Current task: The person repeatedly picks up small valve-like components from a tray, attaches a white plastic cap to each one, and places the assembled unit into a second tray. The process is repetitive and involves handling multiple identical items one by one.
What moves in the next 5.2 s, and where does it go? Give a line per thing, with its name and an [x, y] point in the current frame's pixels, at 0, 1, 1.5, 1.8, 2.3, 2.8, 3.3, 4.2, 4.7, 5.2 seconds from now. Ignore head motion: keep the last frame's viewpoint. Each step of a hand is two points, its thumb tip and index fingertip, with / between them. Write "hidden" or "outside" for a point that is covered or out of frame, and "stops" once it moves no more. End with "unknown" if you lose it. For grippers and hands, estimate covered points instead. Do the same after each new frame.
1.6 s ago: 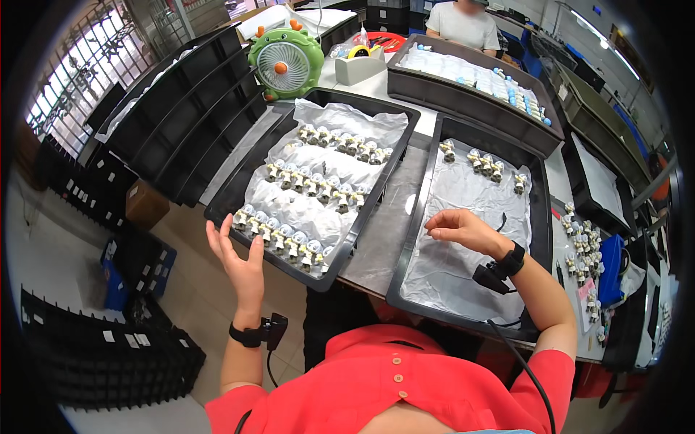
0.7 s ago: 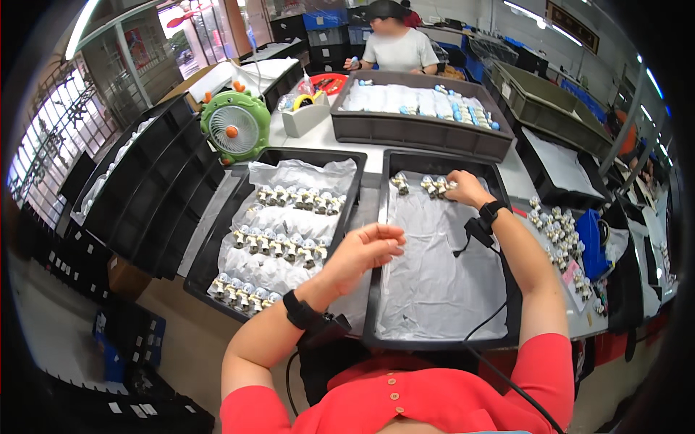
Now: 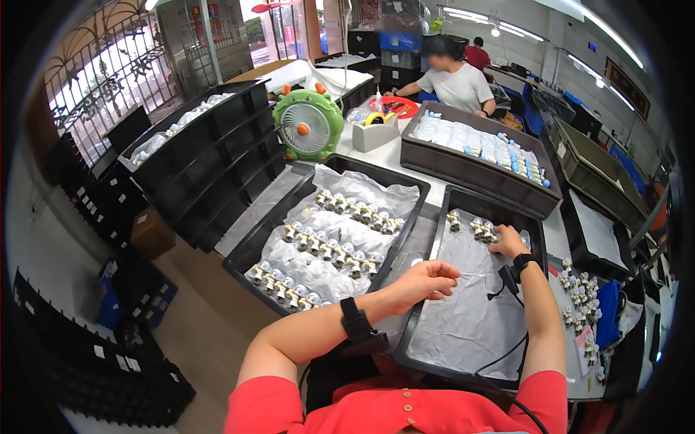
small white figurine with pale blue hair: [488, 232] [486, 230] [474, 248] [440, 293] [440, 269] [451, 266] [450, 262] [441, 261] [433, 260] [441, 262]
small white figurine with pale blue hair: hidden hidden [488, 256] [457, 305] [463, 309] [465, 306] [469, 299] [471, 300] [476, 298] [478, 300]
left hand: [455, 281]/[458, 276] [458, 282]/[461, 276] [458, 277]/[456, 264] [458, 279]/[462, 264] [433, 245]/[445, 244] [442, 255]/[451, 241] [444, 255]/[450, 239] [430, 240]/[447, 245] [421, 239]/[445, 247] [429, 244]/[450, 249]
right hand: [492, 250]/[497, 231] [481, 244]/[492, 220] [473, 262]/[480, 234] [441, 314]/[446, 270] [445, 294]/[441, 288] [453, 281]/[440, 282] [462, 273]/[444, 277] [452, 290]/[454, 285] [461, 279]/[457, 279] [462, 281]/[457, 282]

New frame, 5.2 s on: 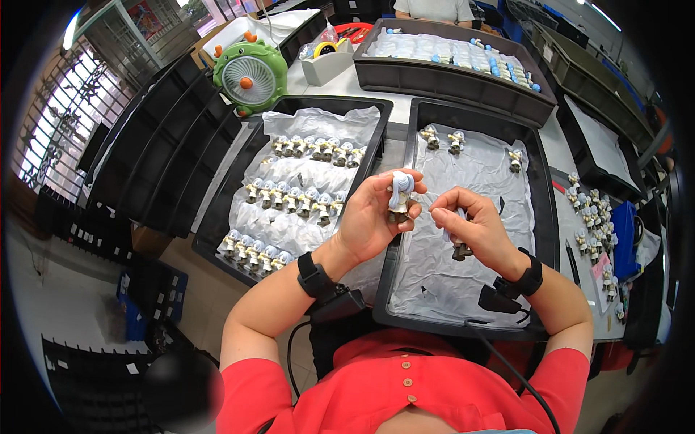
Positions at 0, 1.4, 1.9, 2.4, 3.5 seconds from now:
small white figurine with pale blue hair: [401, 195] [415, 188] [420, 191] [415, 189] [421, 193]
small white figurine with pale blue hair: [459, 239] [459, 233] [459, 232] [462, 224] [440, 237]
slim black craft knife: [572, 261] [572, 261] [572, 261] [572, 261] [581, 243]
left hand: [387, 172]/[417, 175] [395, 174]/[414, 162] [404, 178]/[415, 164] [399, 177]/[409, 162] [404, 177]/[419, 164]
right hand: [439, 214]/[434, 214] [439, 211]/[432, 201] [442, 203]/[437, 204] [446, 202]/[442, 201] [582, 219]/[578, 214]

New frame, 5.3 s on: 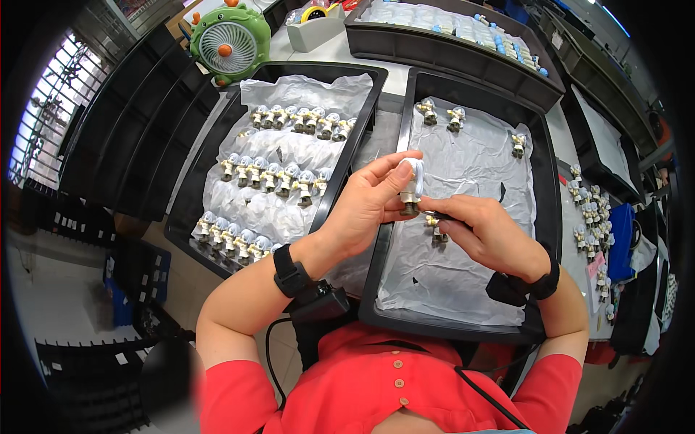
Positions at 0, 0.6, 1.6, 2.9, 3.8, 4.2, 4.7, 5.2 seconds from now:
small white figurine with pale blue hair: [410, 186] [414, 187] [414, 188] [415, 187] [415, 188] [415, 188] [338, 111] [367, 93]
slim black craft knife: [443, 217] [447, 218] [447, 218] [449, 217] [450, 216] [454, 218] [557, 163] [587, 231]
right hand: [447, 227]/[427, 204] [449, 227]/[429, 205] [450, 228]/[430, 206] [452, 226]/[431, 204] [451, 226]/[431, 205] [452, 227]/[430, 204] [556, 173]/[540, 152] [583, 234]/[579, 222]

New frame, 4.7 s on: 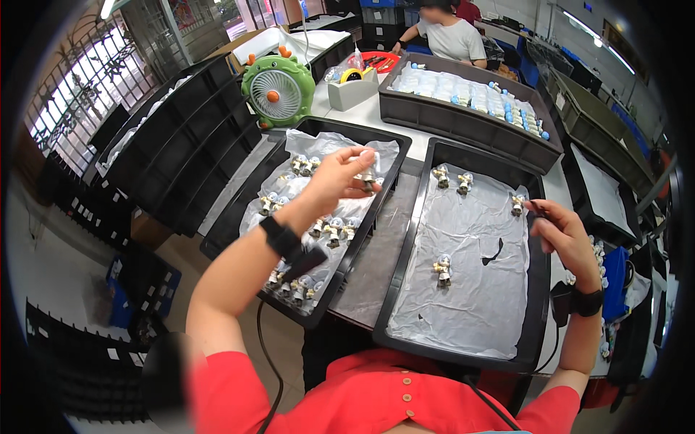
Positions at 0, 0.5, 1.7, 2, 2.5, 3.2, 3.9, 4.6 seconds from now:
small white figurine with pale blue hair: [369, 170] [391, 155] [384, 155] [384, 158] stops
small white figurine with pale blue hair: [443, 270] [443, 270] [443, 270] [443, 271] [435, 242] [444, 227] stops
slim black craft knife: [540, 215] [579, 275] [568, 303] stops
left hand: [372, 156]/[376, 157] [399, 155]/[387, 152] [392, 157]/[380, 142] [442, 185]/[444, 168] [444, 240]/[437, 209] [441, 237]/[443, 216] [445, 239]/[447, 207] [446, 236]/[445, 205]
right hand: [542, 224]/[529, 207] [576, 278]/[572, 268] [447, 279]/[444, 244] [445, 286]/[434, 254] [425, 271]/[430, 222] [439, 257]/[448, 208] [444, 255]/[456, 203] [445, 253]/[455, 203]

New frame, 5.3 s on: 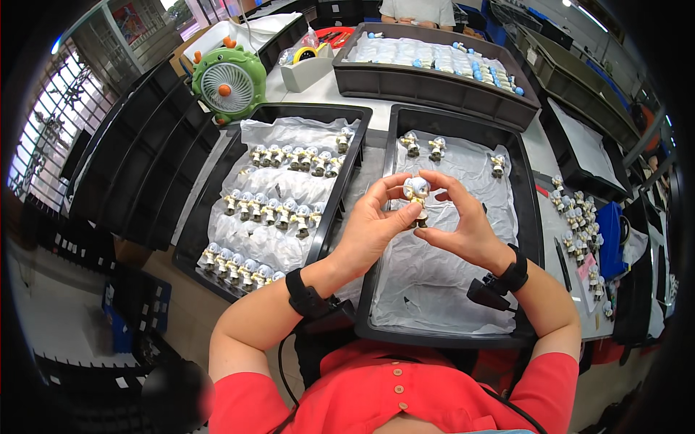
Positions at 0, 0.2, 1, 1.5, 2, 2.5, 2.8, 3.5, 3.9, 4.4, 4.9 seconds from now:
small white figurine with pale blue hair: [417, 200] [418, 199] [421, 209] [418, 205] [417, 206] [420, 205] [347, 133] [328, 135] [337, 128] [329, 133] [329, 133]
small white figurine with pale blue hair: [497, 165] [497, 165] [497, 165] [497, 165] [497, 165] [497, 165] [497, 165] [497, 165] [490, 164] [465, 170] [409, 183]
left hand: [416, 204]/[411, 177] [410, 199]/[411, 179] [405, 190]/[431, 186] [400, 186]/[427, 183] [396, 185]/[428, 187] [416, 200]/[428, 186] [351, 137]/[352, 128] [337, 137]/[327, 131] [352, 130]/[345, 119] [419, 222]/[428, 201] [416, 196]/[408, 154]
right hand: [423, 231]/[424, 173] [424, 231]/[428, 171] [414, 243]/[432, 165] [414, 239]/[426, 167] [414, 240]/[421, 178] [418, 239]/[426, 173] [425, 227]/[440, 157] [432, 214]/[434, 171] [483, 178]/[485, 162] [487, 164]/[486, 162] [424, 216]/[417, 196]

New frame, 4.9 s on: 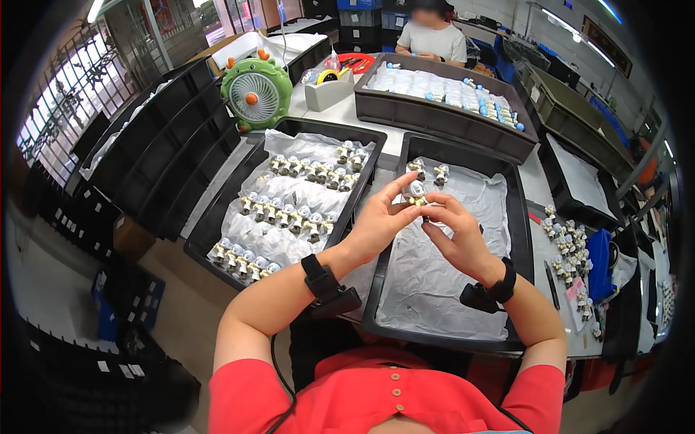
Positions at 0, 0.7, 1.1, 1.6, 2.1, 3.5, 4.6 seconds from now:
left hand: [421, 209]/[416, 174] [420, 220]/[415, 185] [414, 208]/[413, 177] [413, 208]/[421, 190] [404, 197]/[419, 189] [414, 214]/[408, 178] [416, 211]/[407, 189]
right hand: [426, 228]/[422, 210] [427, 224]/[422, 211] [434, 216]/[412, 219] [426, 231]/[423, 223] [425, 229]/[421, 222] [426, 228]/[428, 217] [435, 215]/[421, 228]

